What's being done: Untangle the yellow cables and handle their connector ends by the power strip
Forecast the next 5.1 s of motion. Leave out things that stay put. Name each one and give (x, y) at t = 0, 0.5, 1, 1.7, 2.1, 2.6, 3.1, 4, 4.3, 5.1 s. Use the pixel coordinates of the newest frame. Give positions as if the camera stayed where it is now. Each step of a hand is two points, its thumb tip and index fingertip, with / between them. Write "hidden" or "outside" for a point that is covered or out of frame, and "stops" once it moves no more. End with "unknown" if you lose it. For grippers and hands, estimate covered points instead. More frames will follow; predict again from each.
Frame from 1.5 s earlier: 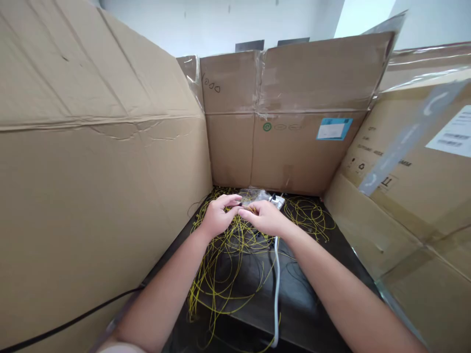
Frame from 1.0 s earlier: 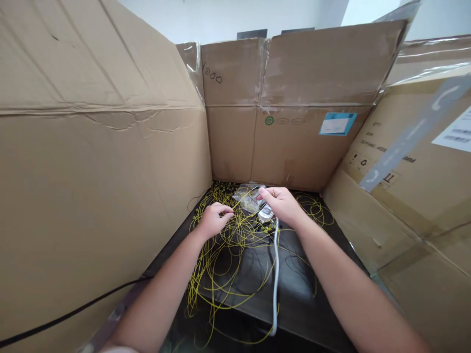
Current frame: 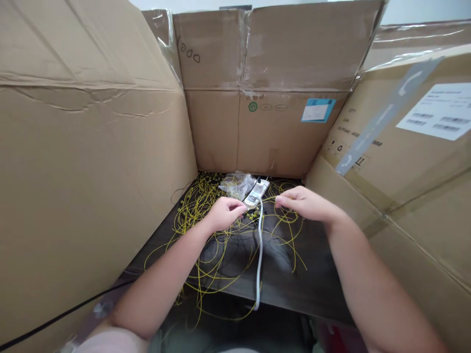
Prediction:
thin yellow cable with connector: (282, 206) (299, 171) (286, 195) hidden hidden hidden hidden hidden hidden hidden
thin yellow cable with connector: hidden hidden hidden hidden hidden (216, 175) (222, 161) (248, 189) (283, 173) (257, 215)
left hand: (246, 207)/(247, 214) (257, 211)/(255, 214) (253, 217)/(251, 218) (213, 181)/(214, 182) (225, 177)/(219, 180) (223, 171)/(221, 171) (228, 156)/(227, 158) (243, 193)/(243, 194) (225, 185)/(220, 185) (261, 210)/(263, 213)
right hand: (278, 199)/(282, 209) (291, 171)/(292, 179) unknown

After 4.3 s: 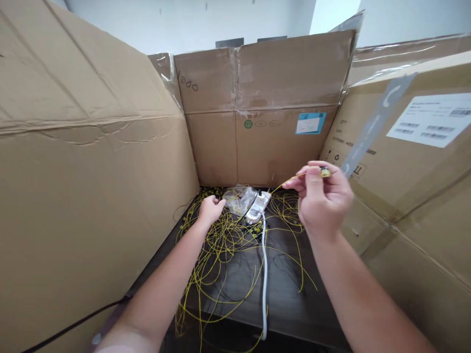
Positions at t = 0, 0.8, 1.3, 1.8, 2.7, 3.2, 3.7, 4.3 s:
thin yellow cable with connector: (278, 188) (259, 231) (260, 233) (258, 235) (257, 228) (254, 223) stops
left hand: (226, 200)/(221, 200) (262, 225)/(264, 228) (260, 227)/(261, 233) (257, 226)/(257, 233) (248, 218)/(248, 219) stops
right hand: (310, 171)/(306, 167) (261, 230)/(257, 221) (262, 228)/(258, 225) (263, 232)/(258, 228) (263, 229)/(262, 226) (260, 224)/(258, 222) (254, 220)/(256, 224) (255, 223)/(258, 225)

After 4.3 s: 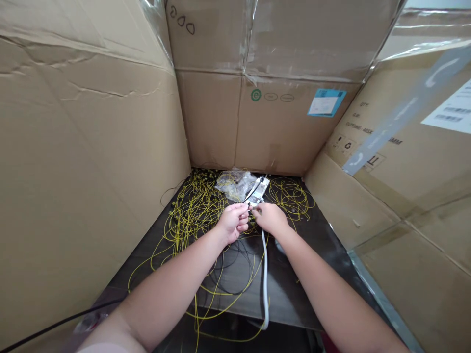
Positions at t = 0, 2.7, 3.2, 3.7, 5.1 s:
thin yellow cable with connector: (251, 210) (281, 182) (378, 140) (300, 197) hidden
left hand: (250, 205)/(250, 209) (276, 173)/(277, 173) (248, 187)/(248, 192) (254, 212)/(255, 212) (218, 197)/(214, 196)
right hand: (254, 211)/(256, 213) (283, 180)/(280, 172) outside/(445, 134) unknown

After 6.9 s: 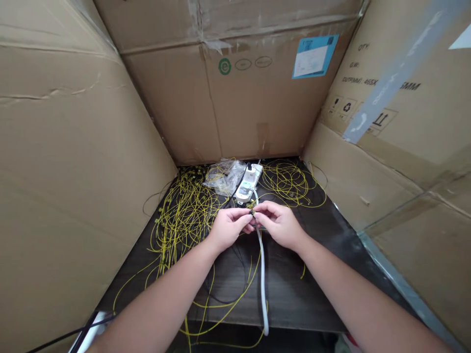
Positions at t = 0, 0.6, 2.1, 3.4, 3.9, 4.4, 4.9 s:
thin yellow cable with connector: (252, 216) (250, 219) (239, 207) (255, 220) (226, 175) (205, 157) (277, 322)
left hand: (254, 217)/(256, 212) (251, 215)/(249, 221) (238, 206)/(239, 209) (253, 214)/(254, 217) (203, 171)/(206, 171) (159, 144)/(163, 147) (265, 199)/(273, 201)
right hand: (255, 215)/(253, 213) (256, 217)/(250, 220) (248, 208)/(246, 205) (267, 218)/(271, 226) (309, 188)/(307, 194) (316, 185)/(313, 188) (271, 220)/(268, 226)

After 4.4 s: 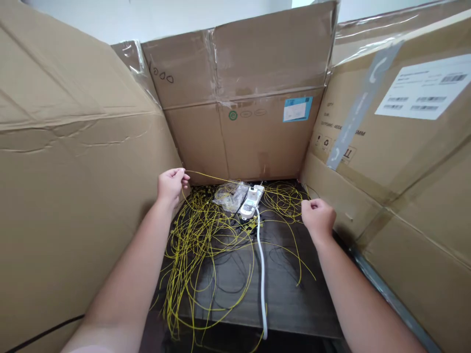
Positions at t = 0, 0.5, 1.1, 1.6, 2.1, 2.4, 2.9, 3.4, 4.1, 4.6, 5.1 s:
thin yellow cable with connector: (217, 178) (267, 297) (316, 250) (316, 258) (321, 239) (332, 208) (316, 176) (301, 185) (283, 198) hidden hidden
left hand: (185, 169)/(187, 171) (261, 210)/(267, 212) (267, 213)/(267, 218) (260, 214)/(261, 217) (250, 213)/(250, 218) (230, 210)/(231, 216) (239, 200)/(241, 200) (249, 218)/(248, 220) (220, 193)/(223, 195) (217, 195)/(218, 195) (224, 195)/(226, 192)
right hand: (307, 203)/(305, 206) (265, 226)/(264, 231) (277, 215)/(271, 220) (268, 220)/(266, 226) (289, 202)/(287, 205) (312, 177)/(312, 179) (306, 151)/(302, 154) unknown

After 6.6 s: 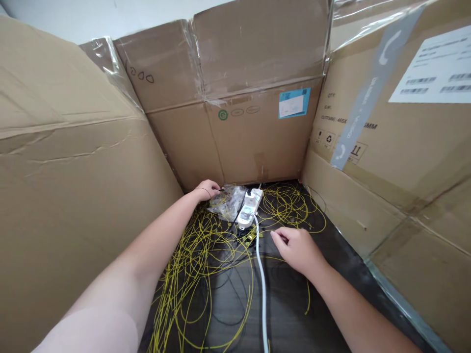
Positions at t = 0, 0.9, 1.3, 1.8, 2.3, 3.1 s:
thin yellow cable with connector: (218, 193) (248, 226) (246, 220) (246, 150) (227, 82) (254, 255)
left hand: (220, 193)/(221, 191) (248, 231)/(253, 228) (234, 236)/(242, 225) (223, 241)/(231, 238) (195, 217)/(200, 218) (256, 248)/(260, 245)
right hand: (274, 233)/(275, 243) (267, 240)/(262, 228) (263, 217)/(260, 217) (319, 66)/(309, 75) unknown

